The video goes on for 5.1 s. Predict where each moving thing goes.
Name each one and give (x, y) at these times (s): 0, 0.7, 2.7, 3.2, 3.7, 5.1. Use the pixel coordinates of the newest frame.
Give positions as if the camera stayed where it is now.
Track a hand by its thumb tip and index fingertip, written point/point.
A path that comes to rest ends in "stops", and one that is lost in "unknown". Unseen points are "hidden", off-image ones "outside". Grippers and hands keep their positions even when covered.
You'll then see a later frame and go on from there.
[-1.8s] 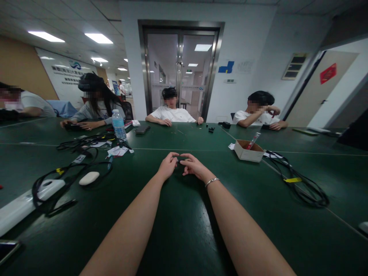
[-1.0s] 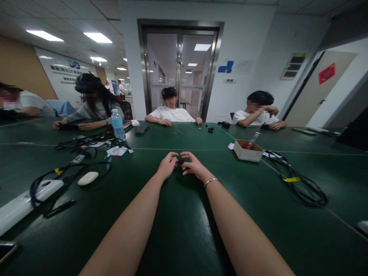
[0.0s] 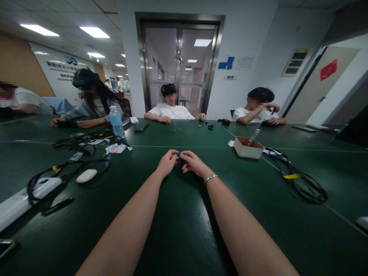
small black part with silver screw: (179, 158) (179, 160) (165, 169) (181, 159) (183, 162) (182, 156)
left hand: (176, 156)/(179, 154) (181, 155)/(176, 156) (165, 170)/(167, 169) (183, 159)/(181, 156) (184, 161)/(181, 159) (178, 155)/(176, 153)
right hand: (180, 158)/(181, 154) (176, 165)/(175, 159) unknown

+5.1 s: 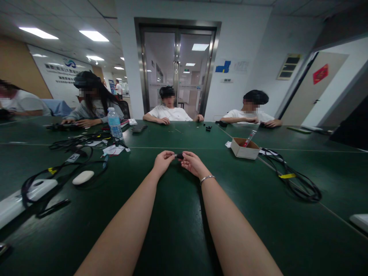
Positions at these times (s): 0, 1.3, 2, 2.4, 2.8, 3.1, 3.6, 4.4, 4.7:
left hand: (176, 156)/(174, 154) (174, 153)/(173, 160) (173, 151)/(170, 164) (171, 150)/(170, 162) (172, 152)/(171, 159) (174, 153)/(172, 155) stops

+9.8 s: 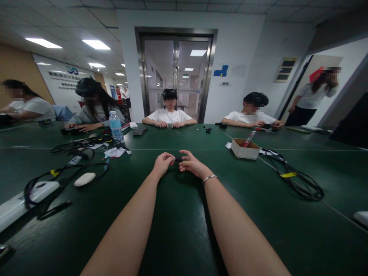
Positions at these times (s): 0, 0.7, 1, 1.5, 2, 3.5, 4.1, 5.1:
right hand: (178, 162)/(179, 154) (178, 161)/(180, 153) (178, 161)/(180, 154) (179, 161)/(183, 154) (179, 160)/(181, 154) (180, 160)/(180, 156) (179, 159)/(179, 156) (174, 169)/(178, 163)

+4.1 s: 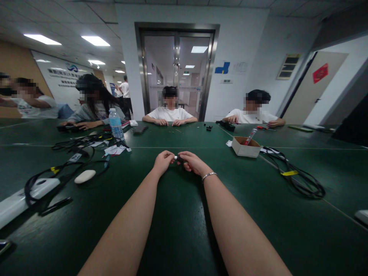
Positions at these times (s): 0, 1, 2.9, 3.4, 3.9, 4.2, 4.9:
right hand: (179, 157)/(179, 154) (174, 166)/(178, 161) (183, 166)/(182, 162) (174, 162)/(175, 160) (176, 159)/(176, 157) (177, 160)/(177, 157) (181, 157)/(180, 154)

